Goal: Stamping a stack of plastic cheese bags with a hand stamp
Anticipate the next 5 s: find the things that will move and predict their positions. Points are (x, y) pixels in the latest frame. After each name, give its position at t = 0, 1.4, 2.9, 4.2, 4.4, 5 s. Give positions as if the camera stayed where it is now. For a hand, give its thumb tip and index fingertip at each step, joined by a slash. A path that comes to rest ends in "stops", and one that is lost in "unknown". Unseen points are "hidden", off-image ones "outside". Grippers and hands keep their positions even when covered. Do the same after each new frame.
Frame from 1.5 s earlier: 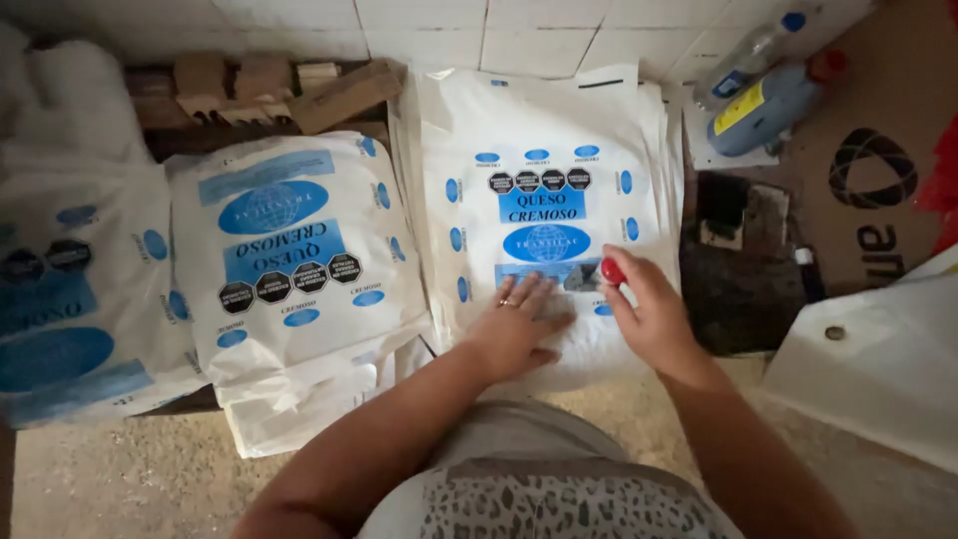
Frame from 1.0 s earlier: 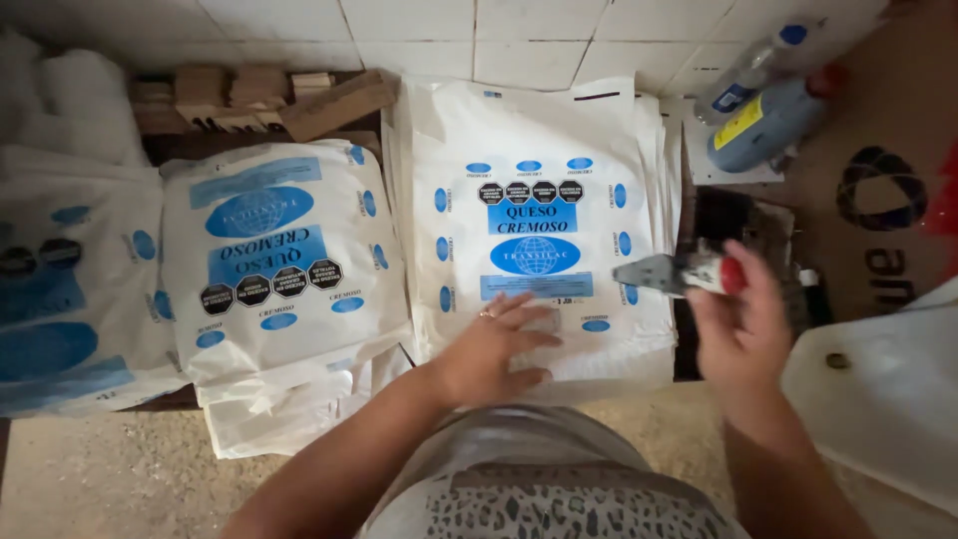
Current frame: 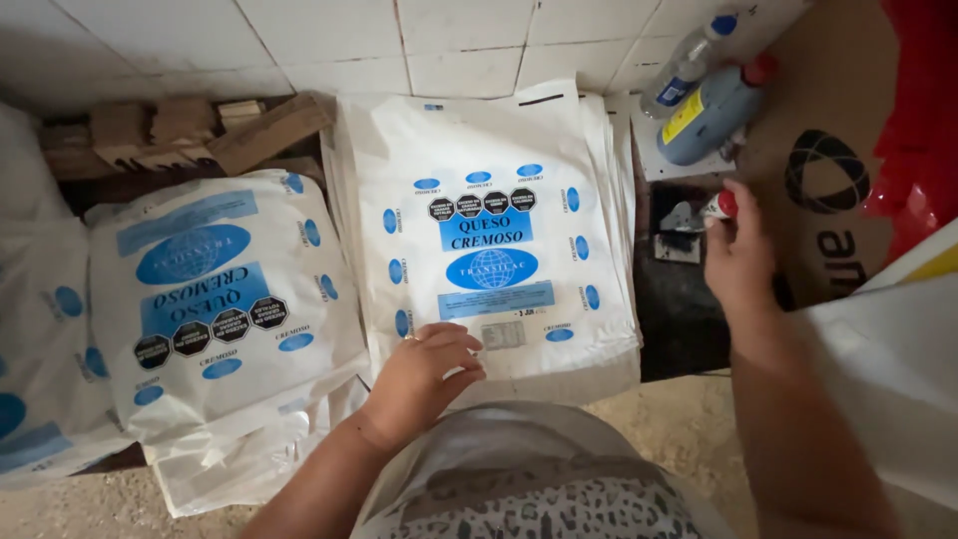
hand stamp with red knob: (699, 214) (560, 306) (631, 322) (565, 314) (575, 296) (616, 316)
left hand: (480, 374)/(474, 373) (476, 332)/(472, 316) (505, 328)/(501, 328) (497, 330)/(512, 314) (512, 383)/(528, 340) (487, 310)/(491, 305)
right hand: (716, 223)/(727, 185) (569, 320)/(573, 281) (650, 339)/(664, 291) (567, 329)/(574, 294) (579, 303)/(588, 263) (620, 330)/(636, 284)

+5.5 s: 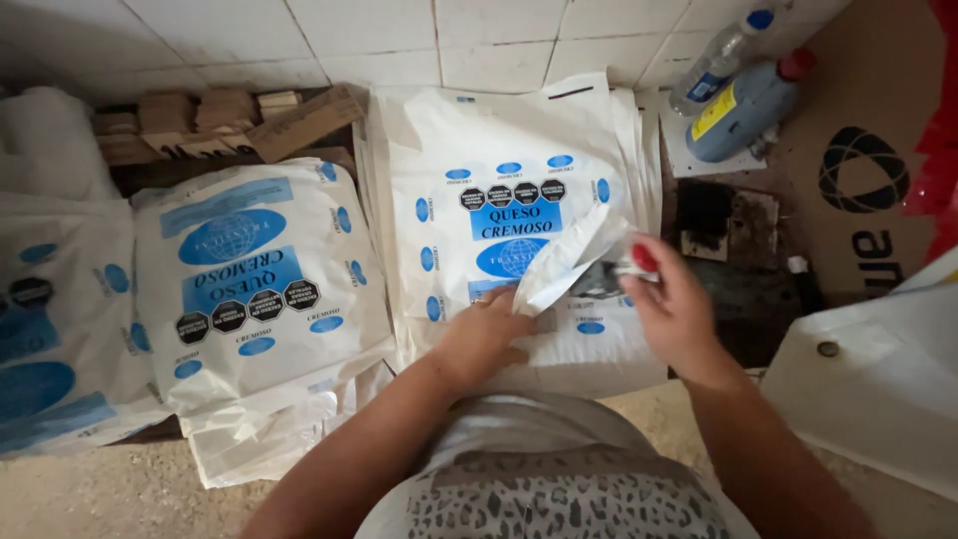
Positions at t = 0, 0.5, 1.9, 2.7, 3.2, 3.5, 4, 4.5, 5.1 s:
hand stamp with red knob: (617, 271) (679, 301) (665, 288) (698, 230) (734, 209) (740, 203) (689, 302) (584, 311) (645, 293)
left hand: (525, 353)/(538, 330) (521, 364)/(533, 323) (524, 319)/(528, 313) (490, 328)/(515, 298) (503, 311)/(505, 296) (514, 356)/(531, 329) (518, 306)/(526, 301) (512, 303)/(516, 296) (517, 351)/(540, 337)
right hand: (621, 281)/(636, 239) (700, 318)/(725, 273) (684, 298)/(712, 253) (718, 238)/(740, 197) (749, 218)/(769, 180) (758, 209)/(784, 170) (717, 311)/(739, 266) (589, 325)/(594, 295) (663, 302)/(686, 261)

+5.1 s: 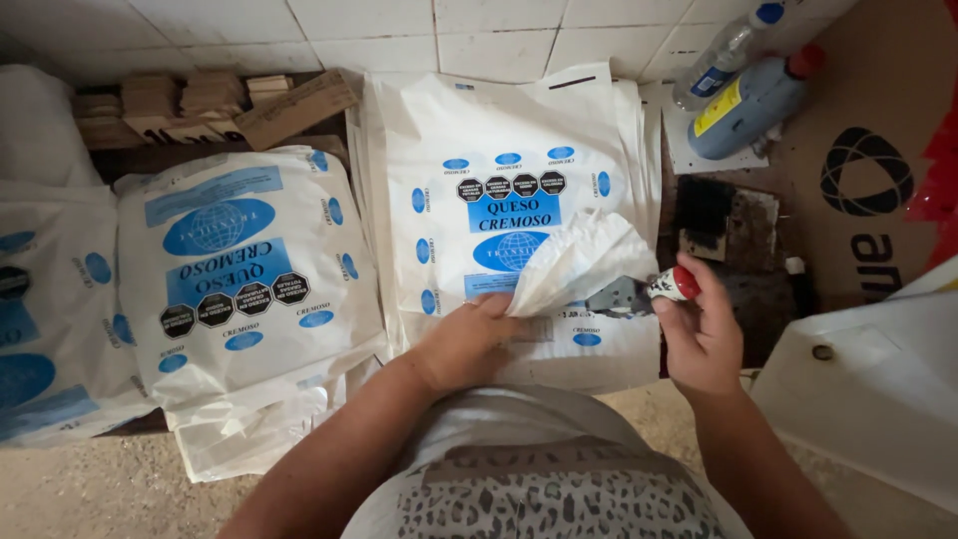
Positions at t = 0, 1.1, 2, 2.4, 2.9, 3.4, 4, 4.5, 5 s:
hand stamp with red knob: (644, 292) (588, 325) (585, 331) (650, 289) (611, 334) (625, 300) (706, 329) (583, 324) (682, 281)
left hand: (512, 348)/(536, 334) (512, 328)/(516, 315) (518, 329)/(533, 319) (517, 366)/(524, 348) (506, 309)/(508, 304) (503, 380)/(531, 347) (513, 335)/(515, 338) (508, 331)/(511, 327) (518, 363)/(522, 344)
right hand: (662, 302)/(687, 260) (597, 341)/(603, 311) (587, 345)/(597, 315) (664, 299)/(687, 255) (621, 357)/(635, 320) (645, 303)/(661, 262) (734, 339)/(767, 296) (581, 334)/(588, 304) (703, 289)/(726, 247)

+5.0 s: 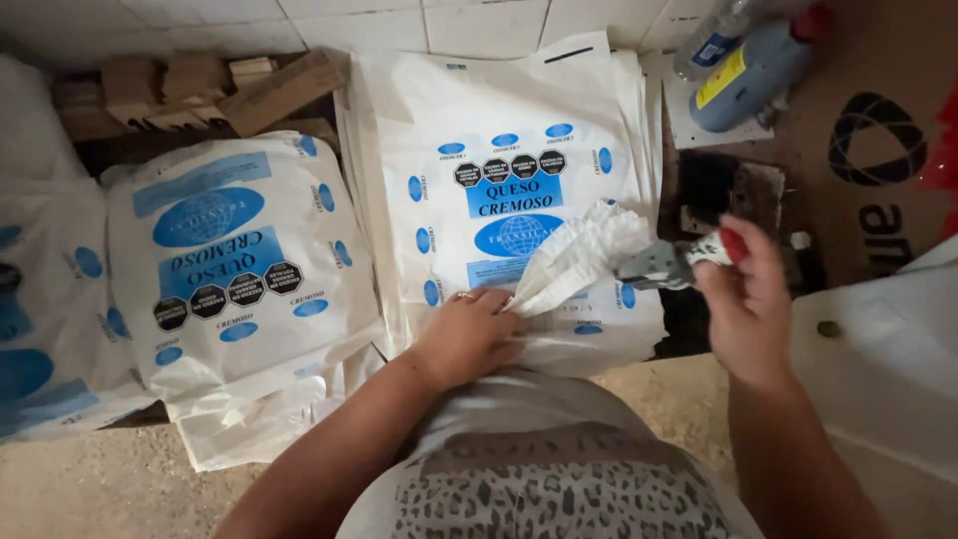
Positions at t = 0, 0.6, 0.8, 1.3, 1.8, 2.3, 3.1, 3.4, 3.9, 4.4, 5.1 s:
hand stamp with red knob: (681, 259) (813, 206) (784, 185) (730, 183) (582, 298) (617, 283) (616, 314) (566, 279) (622, 267) (635, 286) (552, 273)
bunch of white and blue plastic cheese bags: (513, 208) (525, 183) (528, 142) (495, 155) stops
left hand: (515, 347)/(519, 327) (503, 215)/(509, 219) (453, 110)/(462, 101) (483, 309)/(498, 287) (448, 360)/(468, 317) (442, 357)/(448, 338) (455, 243)/(444, 254) (507, 314)/(532, 282) (471, 367)/(465, 363) (435, 317)/(433, 314) (456, 312)/(463, 283)
right hand: (702, 267)/(727, 223) (831, 214)/(879, 177) (796, 196)/(827, 154) (741, 192)/(762, 152) (586, 313)/(590, 275) (632, 300)/(654, 262) (632, 333)/(641, 284) (575, 292)/(574, 259) (642, 282)/(663, 235) (655, 300)/(681, 257) (559, 283)/(559, 249)

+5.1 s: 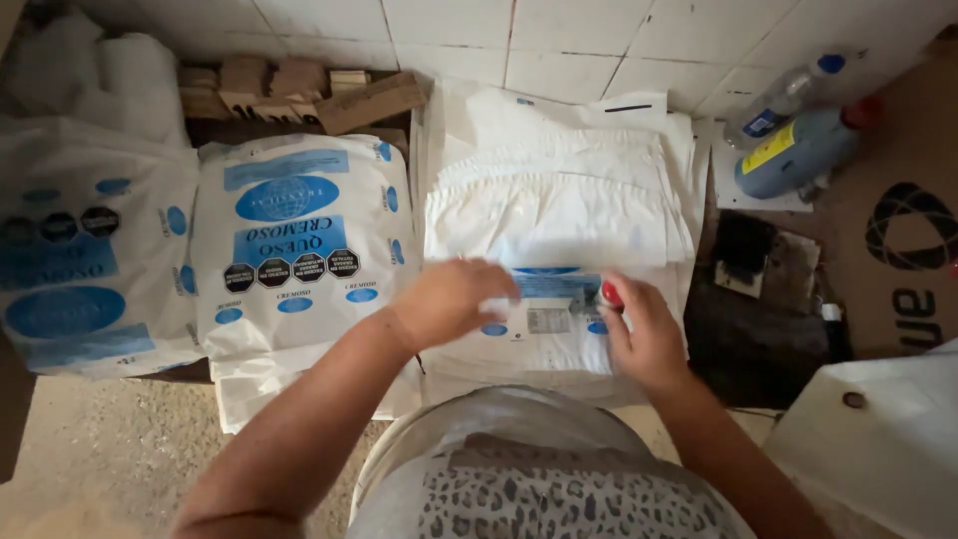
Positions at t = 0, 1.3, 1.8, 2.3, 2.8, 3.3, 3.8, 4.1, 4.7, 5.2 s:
hand stamp with red knob: (596, 298) (792, 235) (777, 243) (675, 290) (624, 299) (690, 327) (606, 303) (675, 293) (600, 328) (712, 327)
left hand: (502, 319)/(513, 293) (446, 347)/(464, 326) (476, 296)/(474, 297) (458, 210)/(457, 210) (451, 357)/(462, 336) (475, 286)/(474, 288) (453, 365)/(480, 326) (468, 334)/(473, 327) (467, 364)/(497, 321) (478, 303)/(475, 311)
right hand: (601, 309)/(607, 276) (811, 247)/(832, 209) (796, 253)/(817, 219) (698, 295)/(720, 256) (635, 308)/(649, 272) (713, 348)/(735, 305) (609, 308)/(615, 273) (690, 304)/(720, 263) (603, 339)/(609, 310) (740, 346)/(770, 305)

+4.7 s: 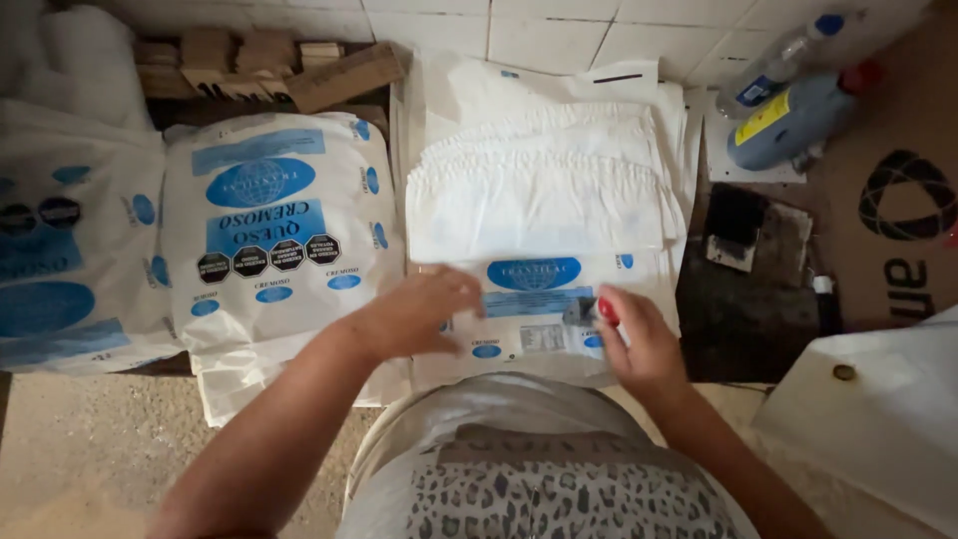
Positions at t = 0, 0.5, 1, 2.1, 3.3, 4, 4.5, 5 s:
hand stamp with red knob: (591, 311) (705, 307) (592, 318) (588, 284) (761, 217) (593, 285) (691, 289) (604, 295)
left hand: (457, 352)/(486, 308) (466, 291)/(464, 299) (446, 361)/(476, 333) (485, 280)/(492, 260) (472, 218)/(473, 221) (476, 339)/(495, 300) (490, 301)/(489, 300) (470, 220)/(472, 208)
right hand: (595, 322)/(600, 293) (734, 325)/(763, 282) (605, 336)/(596, 298) (590, 295)/(596, 263) (769, 224)/(798, 188) (597, 298)/(608, 264) (711, 309)/(748, 266) (608, 311)/(622, 276)

